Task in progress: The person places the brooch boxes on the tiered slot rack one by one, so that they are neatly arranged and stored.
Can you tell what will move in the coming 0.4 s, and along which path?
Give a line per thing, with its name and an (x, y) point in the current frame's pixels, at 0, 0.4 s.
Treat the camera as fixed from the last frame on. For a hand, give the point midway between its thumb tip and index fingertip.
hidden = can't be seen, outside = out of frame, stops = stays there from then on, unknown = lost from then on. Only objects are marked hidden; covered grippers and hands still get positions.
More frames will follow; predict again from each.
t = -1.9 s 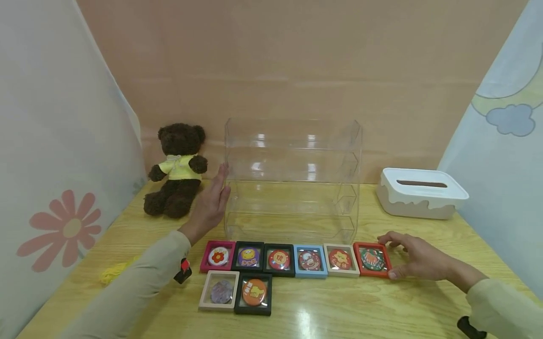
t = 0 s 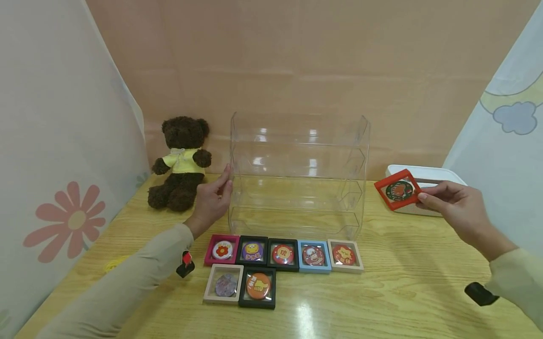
red brooch box: (400, 190) (389, 169)
right hand: (428, 198) (418, 178)

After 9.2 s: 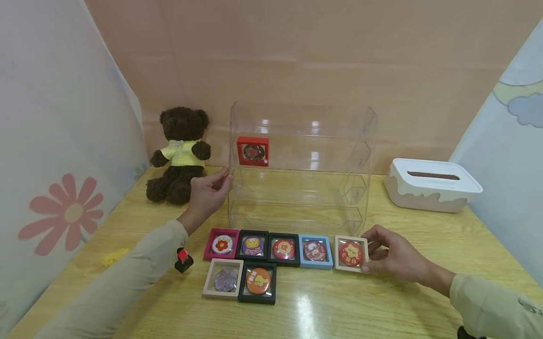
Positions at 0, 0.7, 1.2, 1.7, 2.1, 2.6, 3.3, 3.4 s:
beige brooch box with red and gold badge: (351, 253) (356, 250) (361, 237) (361, 214) (356, 193) (347, 174) (327, 152) (324, 150)
right hand: (368, 258) (376, 246) (384, 234) (388, 212) (383, 193) (375, 175) (353, 153) (350, 152)

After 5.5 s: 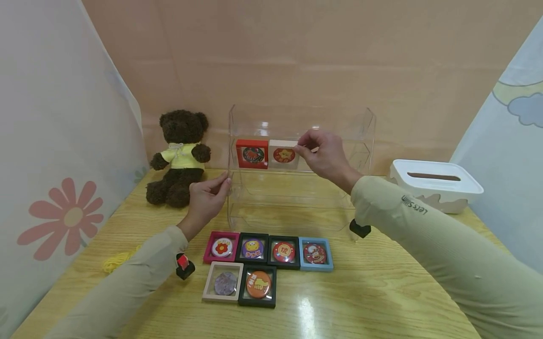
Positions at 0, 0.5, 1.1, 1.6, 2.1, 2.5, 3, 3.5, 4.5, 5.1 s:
right hand: (301, 148) (301, 147) (314, 160) (318, 231) (334, 252) (332, 254) (332, 253) (332, 256) (339, 251) (343, 242)

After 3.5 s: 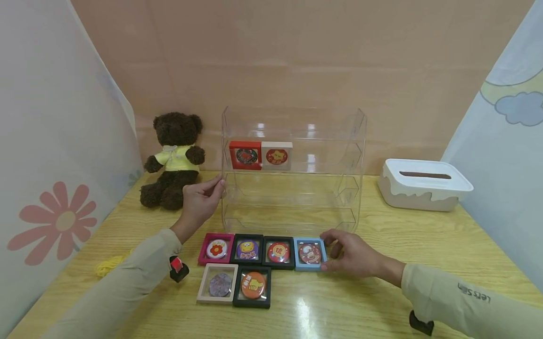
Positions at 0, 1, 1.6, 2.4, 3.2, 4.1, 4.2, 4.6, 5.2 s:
light blue brooch box: (311, 253) (315, 253) (317, 247) (320, 221) (325, 191) (326, 159) (325, 157) (322, 150) (316, 144)
right hand: (326, 255) (333, 250) (336, 241) (344, 218) (351, 189) (353, 159) (352, 156) (349, 148) (339, 140)

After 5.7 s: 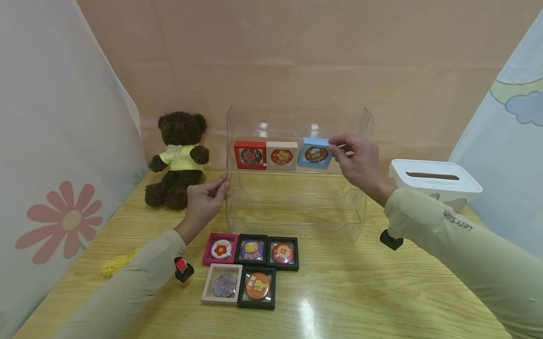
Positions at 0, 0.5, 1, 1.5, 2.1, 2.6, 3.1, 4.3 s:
right hand: (334, 145) (331, 148) (331, 147) (327, 180) (307, 226) (301, 251) stops

